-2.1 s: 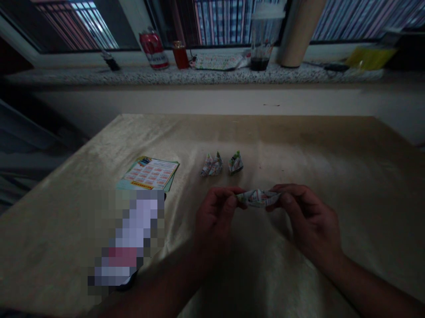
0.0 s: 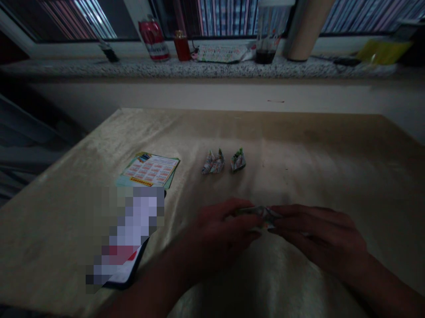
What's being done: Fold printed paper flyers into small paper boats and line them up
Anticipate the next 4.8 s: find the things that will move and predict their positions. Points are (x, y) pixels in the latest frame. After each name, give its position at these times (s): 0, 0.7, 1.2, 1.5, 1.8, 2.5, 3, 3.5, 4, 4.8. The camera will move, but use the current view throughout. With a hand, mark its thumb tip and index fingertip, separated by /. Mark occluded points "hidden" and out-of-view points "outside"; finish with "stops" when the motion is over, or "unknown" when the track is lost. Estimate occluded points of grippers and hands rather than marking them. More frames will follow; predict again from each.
folded paper boat: (263, 216) (262, 219) (257, 216) (255, 215) (258, 213) (260, 224) (260, 223) (259, 220) (259, 214) (257, 208)
left hand: (252, 233)/(264, 226) (256, 231)/(260, 228) (256, 222)/(239, 216) (251, 217)/(243, 211) (255, 221)/(255, 212) (257, 230)/(259, 231) (263, 221)/(262, 226) (265, 226)/(257, 230) (252, 210)/(251, 214) (252, 221)/(254, 223)
right hand: (275, 231)/(271, 230) (271, 231)/(270, 231) (265, 220)/(271, 220) (261, 224)/(260, 217) (268, 224)/(260, 218) (266, 230)/(263, 239) (260, 221)/(256, 225) (259, 225)/(258, 225) (265, 224)/(258, 211) (261, 214)/(255, 194)

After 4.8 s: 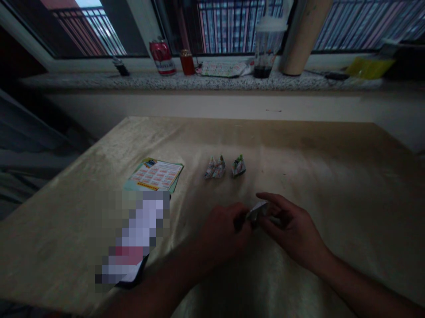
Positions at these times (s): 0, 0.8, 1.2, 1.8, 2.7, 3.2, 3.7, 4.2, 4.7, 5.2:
folded paper boat: (257, 211) (240, 161) (244, 161) (238, 166) stops
printed paper flyer: (157, 175) (157, 175) (157, 175) (165, 179) (195, 177) (266, 218) (254, 224) (248, 228) stops
left hand: (252, 224)/(255, 225) (238, 163)/(233, 159) (237, 165)/(233, 158) (180, 156)/(174, 165) (176, 156)/(176, 162) (252, 235)/(256, 226) (235, 226)/(245, 215) (231, 226)/(237, 210) (231, 226)/(235, 210) (243, 235)/(245, 232)
right hand: (261, 217)/(255, 198) (239, 160)/(241, 158) (240, 165)/(243, 161) (190, 182)/(188, 180) (209, 182)/(215, 187) (282, 205)/(276, 208) (264, 231)/(252, 220) (254, 238)/(239, 225) (253, 238)/(238, 227) (260, 238)/(244, 230)

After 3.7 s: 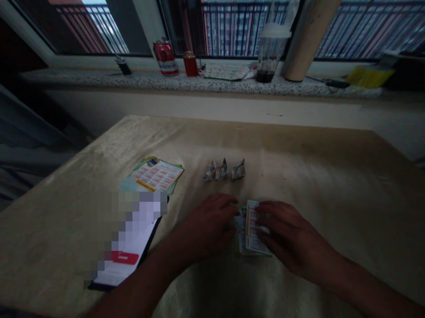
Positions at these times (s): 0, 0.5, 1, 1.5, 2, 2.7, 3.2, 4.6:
printed paper flyer: (253, 229) (247, 233) (246, 233) (247, 234) (252, 230) (253, 231) (253, 231) (269, 228)
left hand: (234, 231)/(243, 220) (229, 231)/(235, 215) (229, 231)/(234, 215) (241, 241)/(243, 237) (239, 241)/(251, 233) (239, 242)/(252, 233) (249, 256)/(250, 237) (263, 230)/(265, 226)
right hand: (262, 237)/(251, 225) (253, 243)/(238, 230) (252, 244)/(237, 232) (258, 243)/(242, 235) (266, 239)/(263, 238) (262, 218)/(257, 216) (275, 265)/(260, 218) (279, 227)/(282, 237)

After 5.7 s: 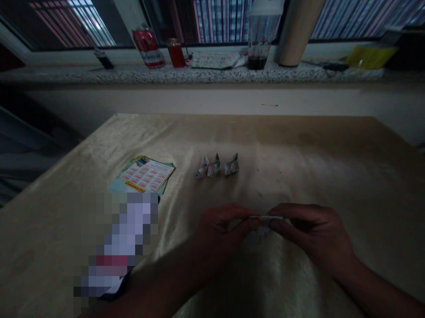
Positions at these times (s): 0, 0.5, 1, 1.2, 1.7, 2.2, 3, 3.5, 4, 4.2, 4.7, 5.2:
printed paper flyer: (260, 226) (261, 229) (260, 238) (264, 240) (264, 241) (253, 239) (247, 230) (255, 222) (266, 219) (265, 214) (256, 211) (256, 215)
left hand: (258, 222)/(264, 224) (260, 225)/(262, 226) (262, 226)/(264, 234) (262, 228)/(264, 234) (262, 228)/(261, 229) (251, 216)/(254, 222) (249, 212)/(245, 217) (248, 214)/(245, 215) (264, 243)/(257, 211) (265, 238)/(254, 207) (235, 233)/(255, 206) (245, 233)/(253, 233)
right hand: (269, 223)/(267, 225) (269, 225)/(268, 227) (271, 229)/(273, 235) (275, 228)/(275, 234) (271, 228)/(274, 237) (260, 239)/(261, 248) (266, 228)/(265, 232) (266, 227)/(266, 231) (269, 221)/(267, 197) (264, 231)/(267, 189) (277, 215)/(267, 213) (265, 223)/(261, 221)

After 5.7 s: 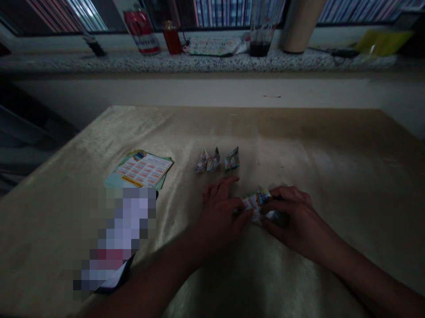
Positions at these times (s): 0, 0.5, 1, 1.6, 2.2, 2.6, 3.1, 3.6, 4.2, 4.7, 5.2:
printed paper flyer: (258, 207) (256, 207) (257, 206) (259, 204) (255, 204) (254, 205) (255, 208) (255, 204) (248, 213) (260, 214) (247, 218)
left hand: (248, 213)/(246, 215) (252, 211)/(244, 213) (249, 210)/(244, 214) (249, 210)/(247, 206) (239, 211)/(242, 210) (239, 213)/(241, 210) (231, 217)/(241, 211) (253, 217)/(243, 194) (255, 217)/(252, 222) (243, 225)/(250, 219) (240, 240)/(245, 238)
right hand: (267, 219)/(261, 216) (262, 219)/(258, 218) (262, 220)/(260, 218) (262, 219)/(249, 207) (254, 218)/(249, 210) (251, 216)/(249, 210) (264, 220)/(253, 206) (263, 218)/(262, 195) (268, 215)/(265, 219) (282, 214)/(274, 211) (261, 230)/(254, 232)

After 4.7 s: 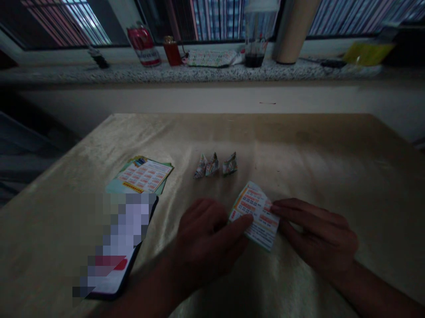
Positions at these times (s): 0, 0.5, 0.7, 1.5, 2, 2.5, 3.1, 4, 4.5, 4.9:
printed paper flyer: (256, 216) (245, 221) (247, 217) (245, 214) (245, 210) (243, 214) (242, 213) (247, 211) (244, 223) (254, 233)
left hand: (240, 228)/(247, 222) (238, 243)/(243, 241) (240, 236)/(248, 236) (240, 220)/(236, 223) (242, 224)/(244, 216) (250, 229)/(243, 216) (241, 230)/(240, 219) (243, 222)/(238, 213) (256, 231)/(242, 210) (245, 232)/(234, 246)
right hand: (277, 216)/(270, 214) (258, 233)/(252, 235) (257, 230)/(250, 231) (254, 230)/(250, 228) (255, 230)/(237, 219) (259, 230)/(239, 220) (258, 229)/(239, 220) (258, 226)/(251, 201) (260, 215)/(262, 199) (256, 219)/(247, 203)

